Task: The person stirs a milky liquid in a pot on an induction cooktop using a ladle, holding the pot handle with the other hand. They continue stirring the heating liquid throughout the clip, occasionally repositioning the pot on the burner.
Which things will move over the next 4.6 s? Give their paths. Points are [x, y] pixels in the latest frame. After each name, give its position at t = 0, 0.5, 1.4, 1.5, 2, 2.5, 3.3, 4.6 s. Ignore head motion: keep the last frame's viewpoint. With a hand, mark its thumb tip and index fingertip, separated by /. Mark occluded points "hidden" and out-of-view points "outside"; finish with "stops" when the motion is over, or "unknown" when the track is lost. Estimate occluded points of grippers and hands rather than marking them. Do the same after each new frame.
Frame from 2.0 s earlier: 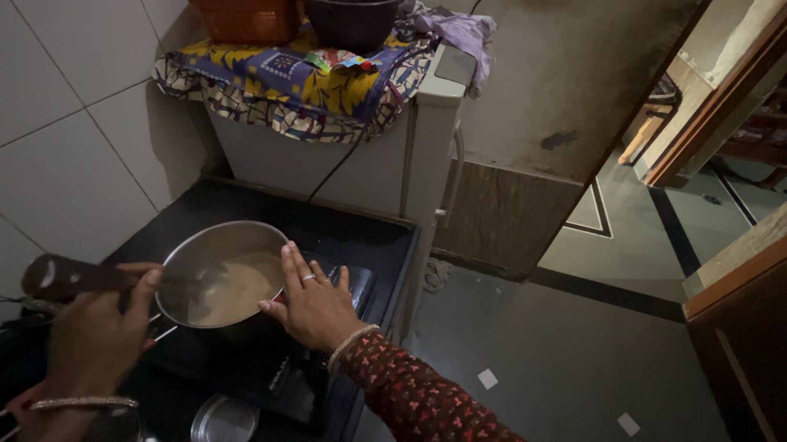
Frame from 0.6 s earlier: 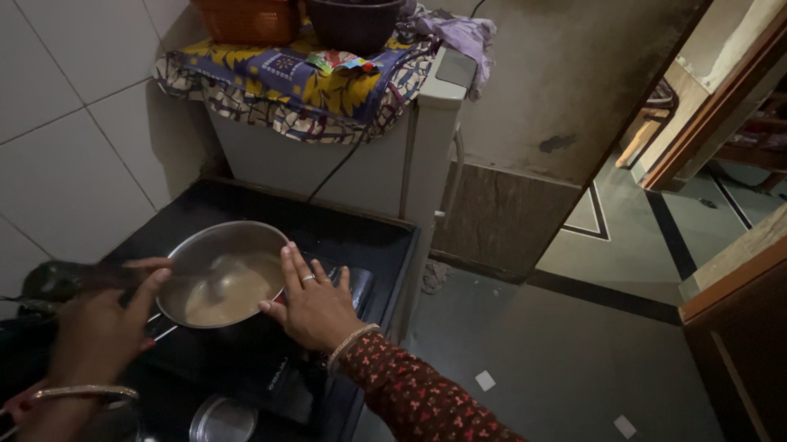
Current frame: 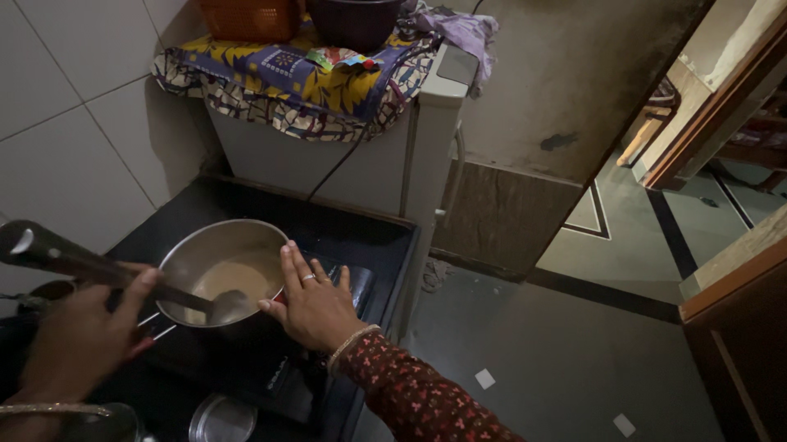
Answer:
steel ladle with dark handle: [125, 277] [120, 280] [112, 280] [121, 280] [125, 285] [110, 276] [103, 283] [142, 274]
left hand: [142, 282]/[145, 285] [146, 278]/[148, 278] [132, 280]/[136, 274] [146, 283]/[146, 285] [140, 284]/[142, 293] [132, 275]/[129, 279] [124, 290]/[113, 302] [170, 269]/[170, 268]

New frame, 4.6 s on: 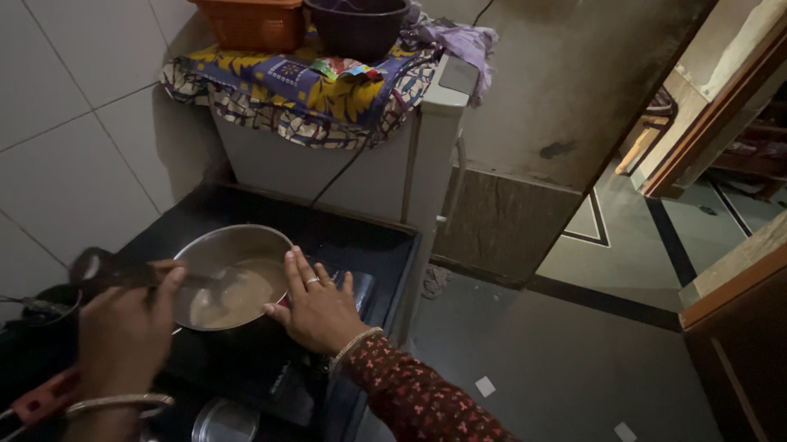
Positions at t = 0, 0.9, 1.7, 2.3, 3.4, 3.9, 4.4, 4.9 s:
steel ladle with dark handle: [150, 276] [156, 289] [156, 274] [218, 250] [282, 230] [249, 253] [256, 233] [243, 245]
left hand: [178, 271]/[177, 271] [181, 283]/[178, 294] [178, 270]/[183, 266] [239, 256]/[225, 248] [177, 344]/[159, 304] [167, 341]/[165, 316] [165, 344]/[156, 318] [168, 345]/[154, 315]
right hand: [265, 305]/[292, 252] [265, 302]/[288, 253] [247, 307]/[263, 245] [215, 271]/[208, 227] [276, 238]/[276, 232] [244, 261]/[236, 250] [253, 249]/[252, 243] [245, 258]/[238, 246]

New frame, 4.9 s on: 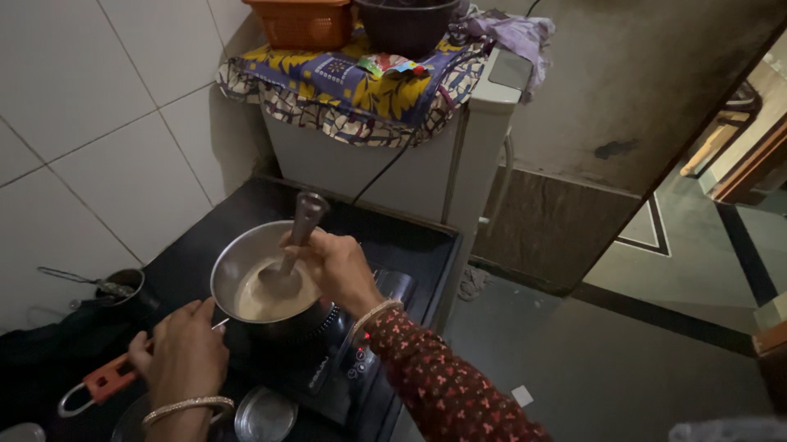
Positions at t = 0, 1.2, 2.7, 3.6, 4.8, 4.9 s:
steel ladle with dark handle: [294, 243] [304, 234] [282, 253] stops
left hand: [221, 334]/[210, 304] [217, 330]/[207, 302] [215, 332]/[208, 308] [218, 330]/[209, 307] [267, 328]/[213, 305] [265, 329]/[214, 309]
right hand: [295, 256]/[289, 244] [293, 260]/[299, 238] [283, 261]/[274, 249] [276, 259]/[266, 242] [277, 258]/[272, 240] [287, 258]/[281, 245]

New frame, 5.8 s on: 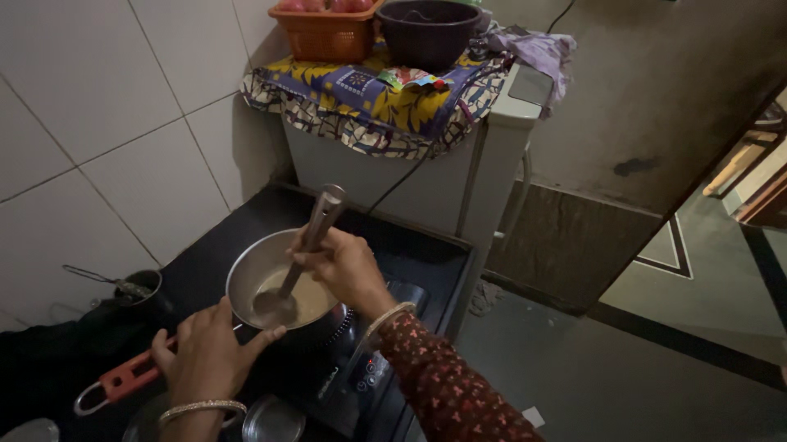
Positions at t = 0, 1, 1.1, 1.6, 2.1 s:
steel ladle with dark handle: [303, 255] [302, 254] [305, 253] [330, 237] [303, 253]
left hand: [284, 336]/[228, 309] [285, 334]/[235, 313] [286, 332]/[232, 312] [280, 332]/[224, 310] [255, 335]/[229, 303]
right hand: [301, 261]/[297, 247] [294, 258]/[295, 247] [296, 256]/[296, 245] [319, 235]/[324, 226] [301, 258]/[294, 247]

